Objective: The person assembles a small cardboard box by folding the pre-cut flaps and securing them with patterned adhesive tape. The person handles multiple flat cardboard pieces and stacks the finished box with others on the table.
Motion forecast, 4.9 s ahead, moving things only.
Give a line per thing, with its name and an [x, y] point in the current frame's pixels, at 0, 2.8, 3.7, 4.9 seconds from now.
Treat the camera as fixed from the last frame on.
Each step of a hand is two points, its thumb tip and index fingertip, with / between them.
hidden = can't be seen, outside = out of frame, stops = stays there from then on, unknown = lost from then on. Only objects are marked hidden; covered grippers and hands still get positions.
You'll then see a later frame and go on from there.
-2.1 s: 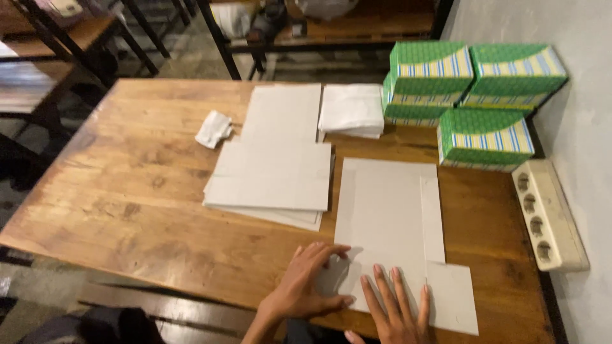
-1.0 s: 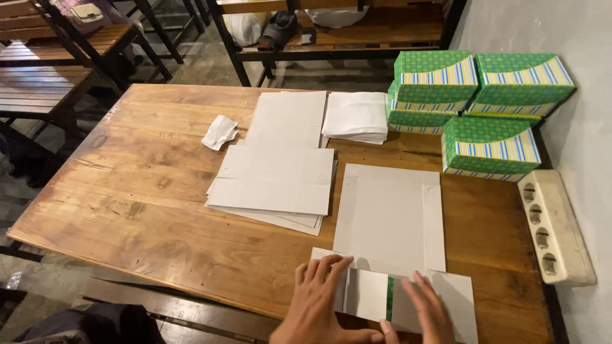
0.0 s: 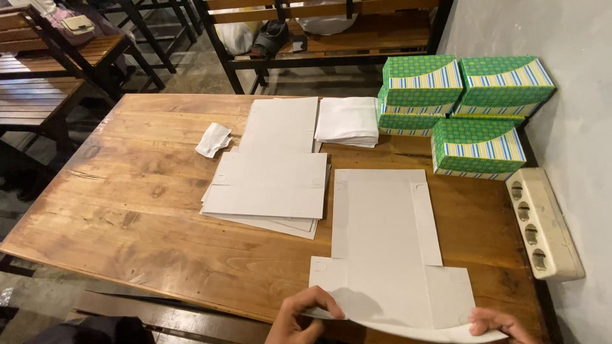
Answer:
cardboard box blank, white inside with green patterned outside: [387, 256] [412, 278] [382, 232] [357, 236]
left hand: [316, 322]/[339, 317] [364, 211]/[358, 173] [286, 214]/[278, 208] unknown
right hand: [487, 343]/[478, 319] outside [483, 250]/[497, 282] [448, 226]/[452, 252]

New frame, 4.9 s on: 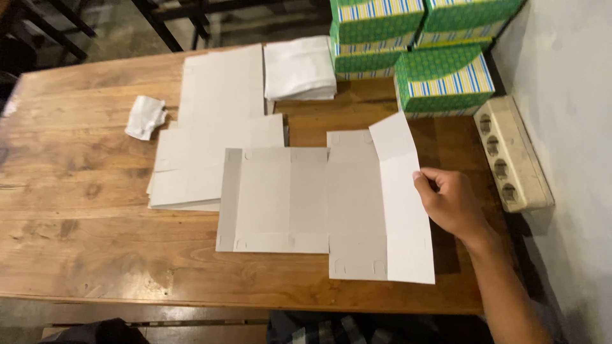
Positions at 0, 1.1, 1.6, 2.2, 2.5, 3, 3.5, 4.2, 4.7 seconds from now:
cardboard box blank, white inside with green patterned outside: [325, 201] [322, 190] [313, 179] [311, 176] stops
right hand: [418, 175]/[424, 201] [427, 188]/[402, 189] [409, 215]/[402, 202] [409, 206]/[398, 204] [394, 205]/[387, 204] [380, 200]/[378, 193] [411, 187]/[411, 181] [380, 200]/[377, 196] [392, 248]/[387, 261]

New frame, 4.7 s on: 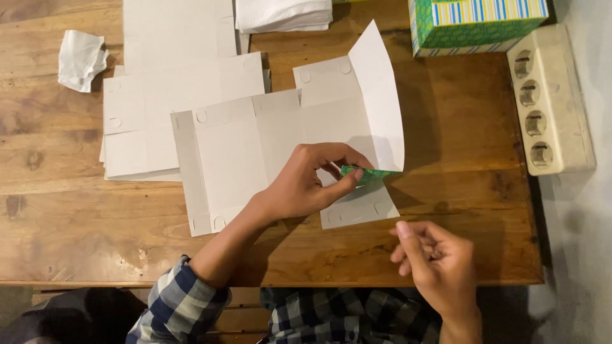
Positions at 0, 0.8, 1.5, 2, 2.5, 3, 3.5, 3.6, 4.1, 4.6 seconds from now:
cardboard box blank, white inside with green patterned outside: [296, 143] [296, 149] [298, 149] [299, 148] [299, 151] [303, 150] [298, 150] [298, 149] [305, 153] [308, 158]
left hand: [360, 173]/[371, 173] [359, 180]/[374, 182] [364, 182]/[379, 182] [366, 194]/[380, 186] [368, 200]/[383, 187] [372, 201]/[386, 189] [371, 203]/[388, 196] [370, 204]/[388, 196] [372, 205]/[386, 200] [377, 209]/[391, 202]
right hand: [399, 227]/[392, 239] [391, 207]/[384, 220] [391, 204]/[383, 212] [386, 198]/[383, 214] [390, 199]/[389, 216] [393, 199]/[388, 212] [388, 203]/[388, 217] [388, 204]/[389, 219] [394, 206]/[398, 227] [399, 210]/[403, 228]

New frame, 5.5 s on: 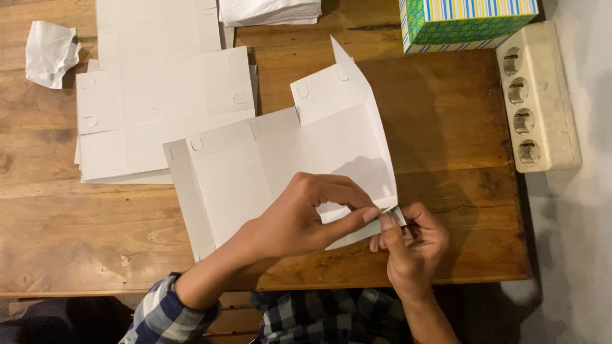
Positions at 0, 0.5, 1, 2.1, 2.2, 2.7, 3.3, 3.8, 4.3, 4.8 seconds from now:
cardboard box blank, white inside with green patterned outside: [296, 162] [295, 172] [297, 175] [307, 174] [307, 175] [307, 175] [300, 179] stops
left hand: [375, 216]/[378, 220] [377, 211]/[383, 211] [382, 218]/[388, 215] [387, 214]/[397, 205] [387, 215]/[395, 207] [386, 225]/[400, 215] [383, 216]/[395, 209] [383, 216]/[393, 209] [386, 217]/[394, 211] [380, 224]/[398, 216]
right hand: [384, 217]/[389, 232] [386, 215]/[387, 228] [386, 220]/[392, 236] [409, 221]/[402, 232] [407, 222]/[400, 237] [407, 224]/[402, 237] [397, 215]/[401, 236] [397, 218]/[395, 220] [398, 216]/[393, 223] [402, 221]/[397, 227]

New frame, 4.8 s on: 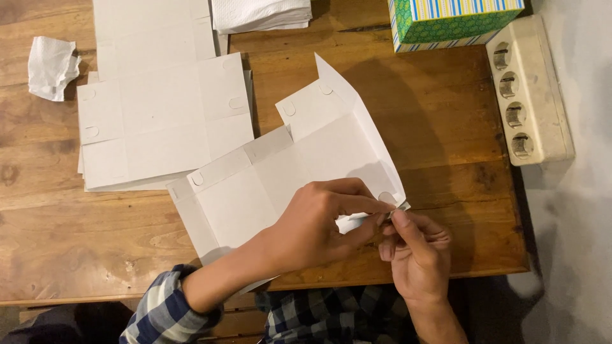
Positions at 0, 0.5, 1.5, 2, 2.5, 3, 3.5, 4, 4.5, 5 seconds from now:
cardboard box blank, white inside with green patterned outside: [300, 177] [300, 177] [299, 174] [299, 176] [307, 182] [305, 189] [307, 190] [311, 176] [318, 167] [306, 194]
left hand: [377, 219]/[394, 210] [374, 218]/[398, 210] [390, 209]/[390, 205] [396, 203]/[393, 186] [387, 212]/[382, 182] [329, 263]/[325, 242] [312, 244]/[314, 237] [320, 208]/[319, 230] [341, 209]/[342, 245] [292, 269]/[308, 260]
right hand: [400, 217]/[395, 222] [399, 217]/[394, 219] [394, 238]/[391, 213] [390, 237]/[380, 231] [402, 236]/[405, 225] [387, 229]/[379, 221] [388, 230]/[376, 240] [380, 230]/[364, 241] [379, 233]/[377, 231] [440, 187]/[406, 170]

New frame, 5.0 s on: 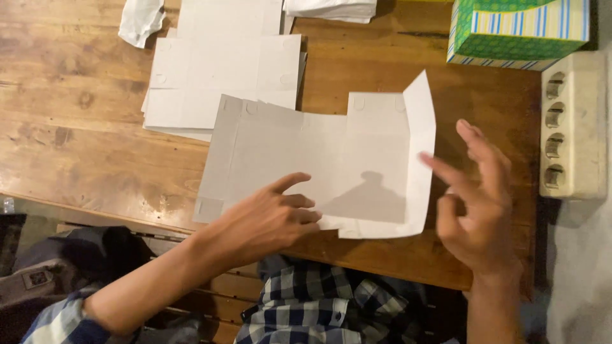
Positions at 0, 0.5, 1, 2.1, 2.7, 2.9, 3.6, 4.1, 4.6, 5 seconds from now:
cardboard box blank, white inside with green patterned outside: [327, 170] [334, 167] [341, 183] [395, 165] [383, 140] [381, 143] [376, 131] [381, 130] [397, 118] [395, 117]
left hand: [299, 234]/[315, 229] [269, 166]/[267, 168] [307, 131]/[312, 130] [264, 200]/[305, 187] [264, 173]/[278, 172] [262, 171]/[274, 170] [261, 165]/[270, 163] [263, 169]/[277, 164] [316, 171]/[323, 165] [286, 162]/[297, 163]
right hand: [455, 188]/[425, 164] [375, 260]/[357, 254] [271, 310]/[262, 249] [321, 181]/[324, 157] [318, 210]/[323, 165] [316, 208]/[319, 168] [336, 173]/[320, 170] [355, 143]/[341, 155] [354, 144]/[347, 148] [360, 168]/[353, 165]

